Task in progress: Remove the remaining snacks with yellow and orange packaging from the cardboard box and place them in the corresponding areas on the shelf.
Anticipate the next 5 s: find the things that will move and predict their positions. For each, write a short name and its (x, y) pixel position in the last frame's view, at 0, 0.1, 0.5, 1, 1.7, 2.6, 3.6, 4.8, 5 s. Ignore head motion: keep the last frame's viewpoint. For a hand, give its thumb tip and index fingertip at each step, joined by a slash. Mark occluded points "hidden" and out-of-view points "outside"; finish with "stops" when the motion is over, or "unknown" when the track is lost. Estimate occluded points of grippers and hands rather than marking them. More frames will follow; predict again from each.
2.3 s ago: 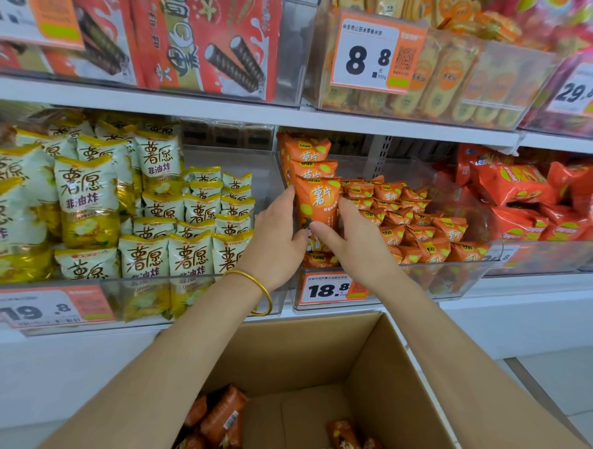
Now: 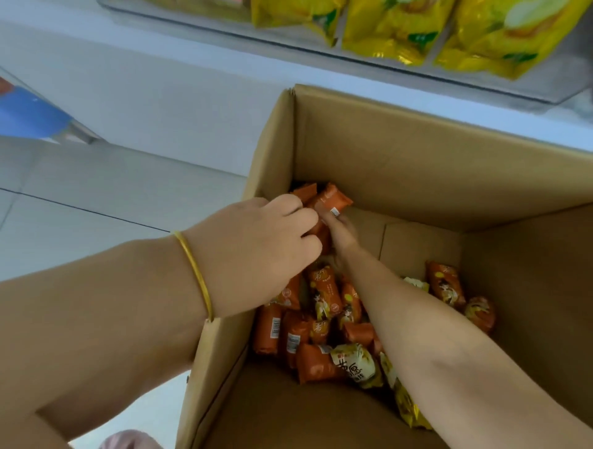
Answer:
orange chip packet: (329, 207) (336, 217) (466, 264) outside outside hidden hidden hidden hidden
orange chip packet: (304, 194) (310, 204) (345, 213) (455, 238) (514, 262) hidden hidden hidden hidden
right hand: (313, 204)/(323, 212) (322, 210)/(331, 215) (493, 246)/(416, 248) outside outside unknown

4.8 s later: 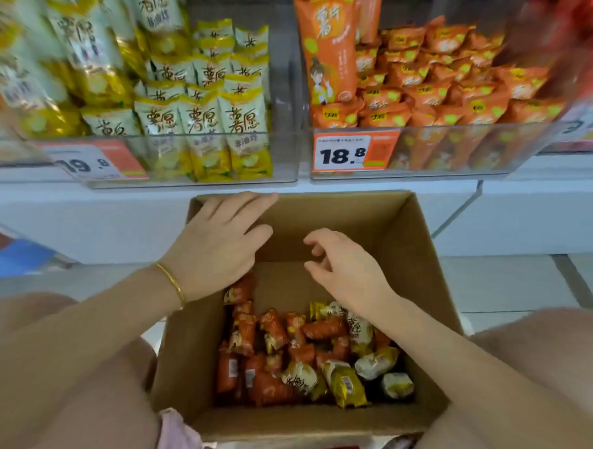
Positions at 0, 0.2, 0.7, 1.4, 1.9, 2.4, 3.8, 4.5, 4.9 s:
pair of orange chip packets: (239, 292) (239, 292) (248, 281) (259, 272) (278, 271) (281, 267) (381, 30) (381, 28) (388, 31)
left hand: (250, 241)/(257, 233) (215, 255)/(214, 251) (174, 258)/(185, 257) (217, 247)/(219, 233) (272, 205)/(283, 230) (292, 218)/(283, 204) (347, 92)/outside (358, 83)/outside (357, 82)/outside
right hand: (307, 260)/(302, 238) (270, 304)/(269, 281) (239, 304)/(233, 285) (250, 293)/(252, 272) (271, 324)/(273, 269) (294, 227)/(290, 219) (368, 28)/(370, 5) (368, 18)/(376, 6) (374, 19)/(387, 9)

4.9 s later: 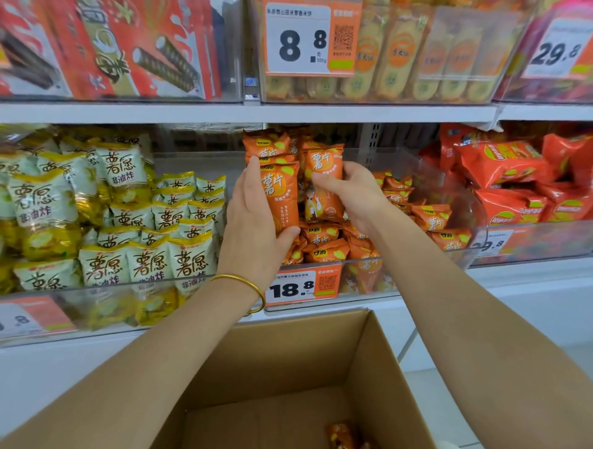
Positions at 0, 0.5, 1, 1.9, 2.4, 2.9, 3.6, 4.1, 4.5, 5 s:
pair of orange chip packets: (323, 181) (318, 181) (315, 179) (317, 176) (318, 185) (316, 183) (320, 196) stops
left hand: (300, 224)/(254, 153) (300, 224)/(255, 152) (302, 224)/(252, 156) (295, 228)/(251, 158) (296, 231)/(252, 160) (295, 232)/(253, 158) (182, 440)/(204, 396) outside outside outside/(172, 437)
right hand: (309, 176)/(320, 167) (307, 175)/(329, 162) (300, 197)/(325, 160) (302, 205)/(319, 173) (294, 188)/(320, 159) (295, 191)/(319, 160) (247, 429)/(234, 396) outside outside outside

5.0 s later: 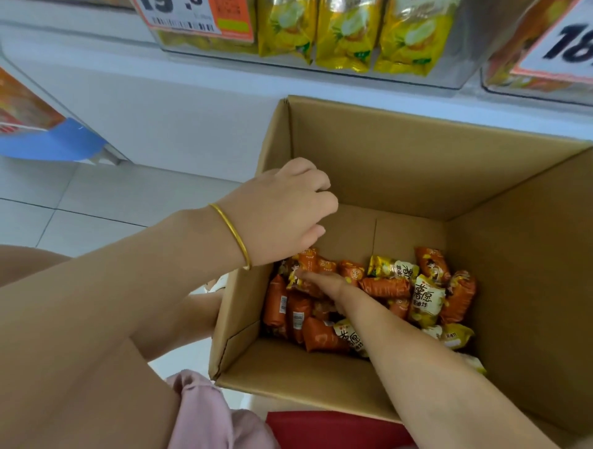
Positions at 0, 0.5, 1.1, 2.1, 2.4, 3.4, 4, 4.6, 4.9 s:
orange chip packet: (305, 272) (306, 266) (334, 220) (317, 220) (370, 212) hidden hidden outside outside
orange chip packet: (325, 267) (325, 267) (325, 267) (341, 253) (425, 227) outside outside outside outside
left hand: (326, 218)/(333, 200) (310, 221)/(317, 207) (344, 222)/(309, 180) (330, 215)/(307, 195) (386, 208)/(361, 189) unknown
right hand: (293, 270)/(316, 274) (297, 264)/(319, 268) (323, 246)/(322, 232) (331, 250)/(346, 244) (451, 239)/(405, 218) unknown

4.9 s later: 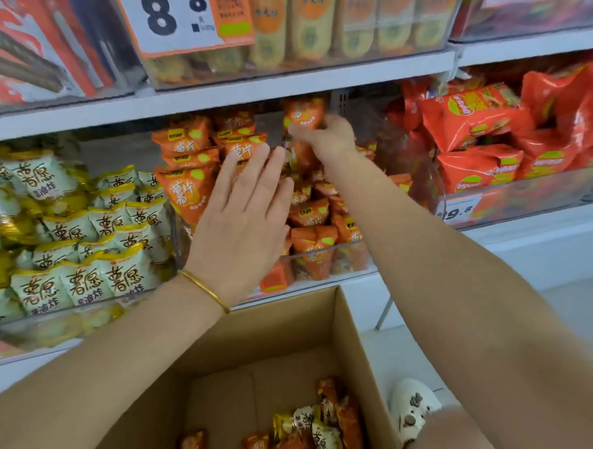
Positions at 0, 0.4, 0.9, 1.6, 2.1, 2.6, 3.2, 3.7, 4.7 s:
orange chip packet: (304, 130) (277, 113) (274, 114) hidden hidden hidden hidden hidden hidden
orange chip packet: outside outside outside outside outside (259, 443) outside (197, 386) (193, 407)
orange chip packet: outside outside outside outside outside outside (224, 417) (212, 362) (161, 401)
left hand: (281, 216)/(279, 177) (269, 216)/(274, 180) (273, 216)/(277, 182) (212, 389)/(227, 360) outside outside outside/(175, 434) (154, 335)/(209, 345) (183, 382)/(210, 366)
right hand: (286, 123)/(301, 123) (269, 129)/(286, 117) (274, 132)/(286, 116) (256, 355)/(259, 318) outside/(294, 433) outside/(268, 431) outside/(214, 442) (186, 434)/(196, 382) (198, 396)/(157, 377)

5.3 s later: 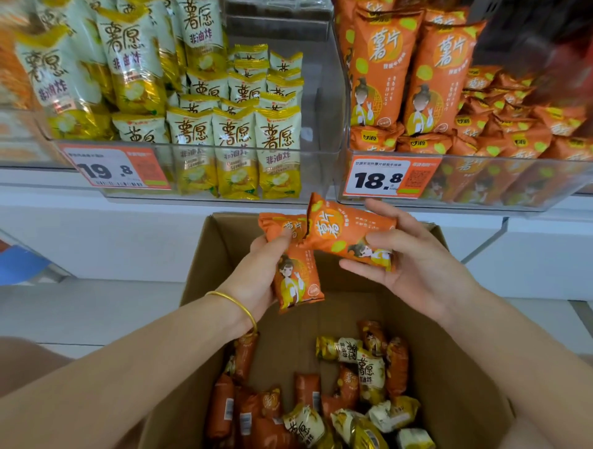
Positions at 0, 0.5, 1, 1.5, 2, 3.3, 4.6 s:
orange chip packet: (350, 231) (341, 262) outside (492, 21) (451, 28) (463, 36) hidden
orange chip packet: (292, 261) (302, 270) (568, 75) hidden hidden outside hidden
pair of yellow-and-white chip packets: (357, 363) (357, 363) (357, 363) (357, 363) (357, 363) (357, 363) (332, 358)
left hand: (296, 228)/(292, 231) (324, 234)/(315, 225) outside/(586, 87) (436, 103)/(450, 60) (435, 103)/(457, 52) (430, 102)/(458, 52) (263, 369)/(269, 342)
right hand: (363, 242)/(357, 203) (342, 287)/(328, 233) outside/(530, 119) (469, 62)/(488, 10) (433, 63)/(440, 36) (468, 68)/(499, 26) (324, 356)/(332, 335)

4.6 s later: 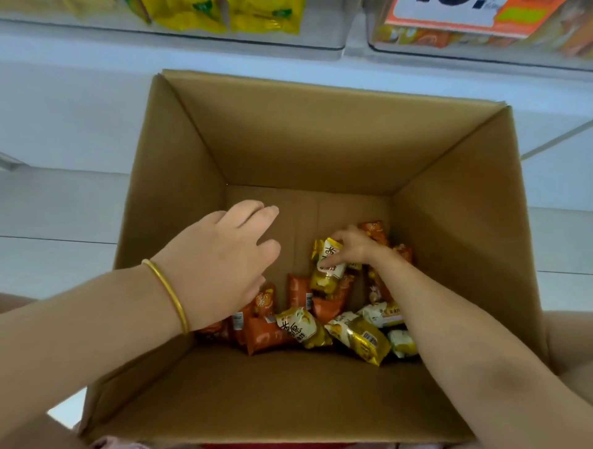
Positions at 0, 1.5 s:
pair of yellow-and-white chip packets: (329, 264) (303, 159)
left hand: (248, 287)/(255, 257) (244, 104)/(258, 71)
right hand: (320, 263)/(331, 241) (322, 182)/(330, 88)

